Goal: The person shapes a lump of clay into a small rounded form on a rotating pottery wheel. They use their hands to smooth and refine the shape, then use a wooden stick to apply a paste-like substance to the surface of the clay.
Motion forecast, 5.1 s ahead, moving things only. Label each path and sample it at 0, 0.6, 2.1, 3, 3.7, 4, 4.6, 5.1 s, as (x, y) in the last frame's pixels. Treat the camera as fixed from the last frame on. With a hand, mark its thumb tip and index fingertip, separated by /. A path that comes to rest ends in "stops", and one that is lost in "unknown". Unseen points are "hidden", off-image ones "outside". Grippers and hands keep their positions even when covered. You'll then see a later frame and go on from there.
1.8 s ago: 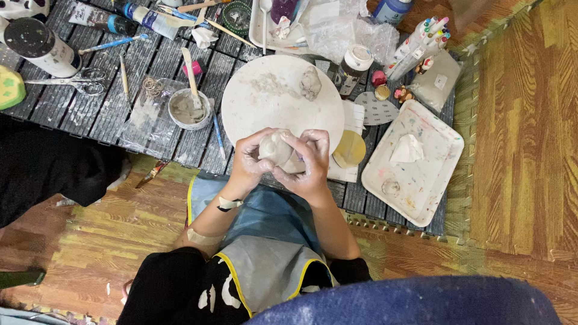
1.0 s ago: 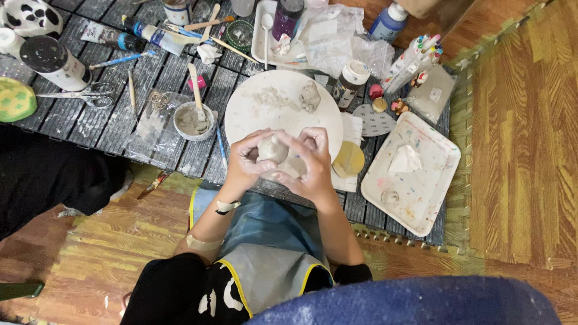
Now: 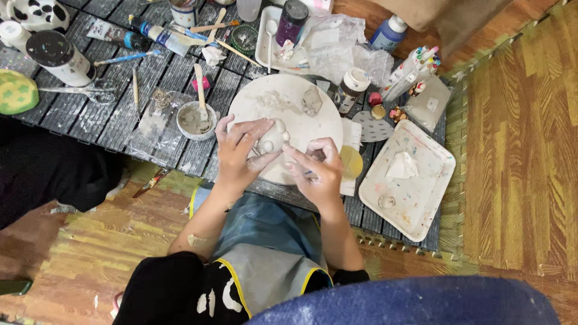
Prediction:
rounded gray clay figure: (271, 138) (290, 140) (286, 141) (276, 137) (273, 132) (286, 144) (282, 138) (278, 134)
left hand: (279, 150)/(270, 125) (286, 152)/(287, 134) (284, 159)/(287, 136) (285, 158)/(272, 123) (263, 136)/(276, 131) (268, 148)/(286, 148) (258, 145)/(280, 146) (279, 155)/(271, 128)
right hand: (290, 162)/(289, 143) (292, 163)/(302, 134) (291, 171)/(301, 147) (291, 167)/(295, 142) (280, 171)/(287, 142) (275, 169)/(286, 134) (284, 174)/(290, 141) (281, 167)/(293, 130)

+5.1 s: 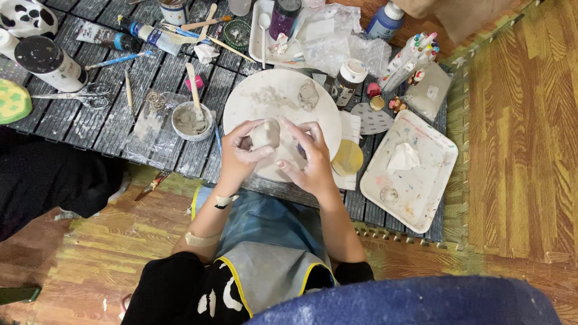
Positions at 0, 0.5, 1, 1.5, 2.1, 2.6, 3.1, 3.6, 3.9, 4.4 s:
rounded gray clay figure: (265, 135) (263, 141) (258, 137) (261, 122) (346, 84) stops
round white pottery wheel: (283, 125) (283, 125) (283, 125) (283, 125) (283, 125) (283, 125) (283, 125) (283, 125) (283, 125) (307, 113)
thin blue paintbrush: hidden hidden hidden hidden (375, 92) outside outside outside stops
left hand: (275, 150)/(265, 122) (253, 151)/(271, 135) (242, 148)/(268, 134) (262, 133)/(259, 111) (289, 160)/(285, 113) (222, 171)/(208, 159) (204, 166)/(192, 144) (204, 155)/(189, 138) (207, 166)/(195, 140) (282, 161)/(281, 140)
right hand: (276, 163)/(288, 124) (275, 170)/(280, 130) (268, 172)/(279, 131) (288, 173)/(293, 145) (413, 89)/(415, 70) outside outside (303, 19)/(278, 26) (384, 83)/(337, 86) (386, 151)/(393, 136)

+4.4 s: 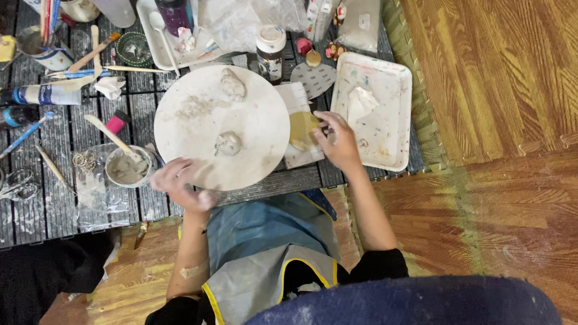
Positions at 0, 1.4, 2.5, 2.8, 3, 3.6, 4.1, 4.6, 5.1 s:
rough gray clay lump: (232, 85) (258, 154) (252, 130) (259, 135) (263, 130) (247, 143) (248, 129) (274, 131) (241, 133)
left hand: (207, 191)/(201, 169) (270, 168)/(258, 143) (246, 156)/(233, 123) (233, 153)/(226, 131) (225, 146)/(220, 132) (237, 130)/(245, 127) (233, 139)/(237, 120) (240, 137)/(245, 130) (243, 140)/(232, 118)
right hand: (317, 133)/(318, 115) (276, 159)/(277, 130) (252, 133)/(248, 117) (254, 131)/(253, 121) (251, 131)/(253, 127) (278, 133)/(257, 114) (260, 132)/(259, 112) (277, 123)/(275, 118) (270, 138)/(247, 124)

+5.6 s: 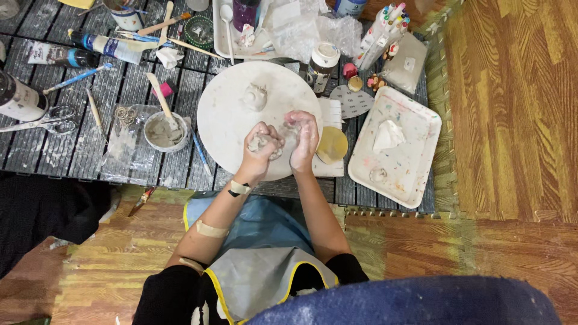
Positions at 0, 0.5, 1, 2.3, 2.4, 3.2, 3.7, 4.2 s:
rough gray clay lump: (263, 144) (290, 126) (294, 140) (305, 131) (308, 133) (285, 122) (279, 131) (303, 122)
left hand: (278, 144)/(267, 136) (265, 140)/(271, 113) (267, 135)/(269, 111) (285, 142)/(292, 120) (283, 136)/(288, 121) (282, 137)/(274, 115) (277, 136)/(274, 123) (278, 133)/(290, 124)
right hand: (308, 125)/(294, 118) (292, 121)/(287, 111) (303, 121)/(297, 129) (313, 122)/(314, 114) (314, 123)/(315, 121) (289, 129)/(291, 110) (285, 133)/(283, 121) (314, 124)/(313, 109)

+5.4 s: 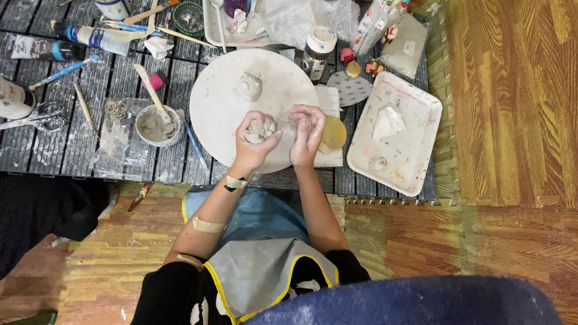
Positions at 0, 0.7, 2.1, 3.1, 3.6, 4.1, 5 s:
rounded gray clay figure: (248, 87) (248, 87) (248, 87) (248, 87) (224, 105) (226, 105) (232, 106)
rough gray clay lump: (259, 130) (290, 126) (289, 130) (283, 107) (277, 117) stops
left hand: (281, 136)/(265, 126) (271, 128)/(265, 102) (228, 125)/(238, 113) (229, 136)/(200, 109) (234, 124)/(211, 75) (234, 125)/(218, 81) (246, 121)/(232, 79)
right hand: (303, 119)/(305, 109) (278, 123)/(291, 110) (275, 134)/(279, 122) (269, 103)/(277, 101) (262, 110)/(269, 111) stops

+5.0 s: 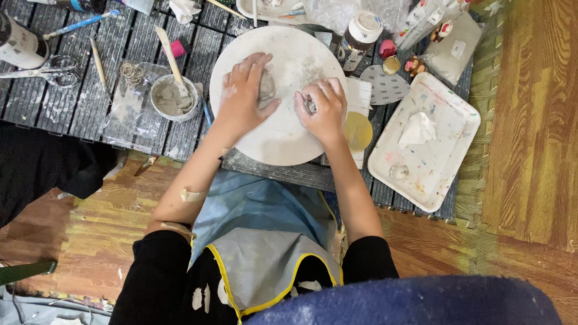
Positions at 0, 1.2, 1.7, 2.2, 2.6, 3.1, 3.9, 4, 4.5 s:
left hand: (277, 104)/(269, 57) (265, 110)/(263, 56) (267, 101)/(272, 59) (261, 100)/(264, 54) (259, 109)/(262, 62) (256, 110)/(250, 54) (256, 107)/(251, 54) (255, 105)/(251, 54) (257, 106)/(254, 59)
right hand: (297, 94)/(305, 96) (299, 93)/(306, 96) (298, 93)/(305, 95) (297, 94)/(304, 96) (290, 98)/(301, 97) (264, 103)/(278, 84) (272, 98)/(278, 85) stops

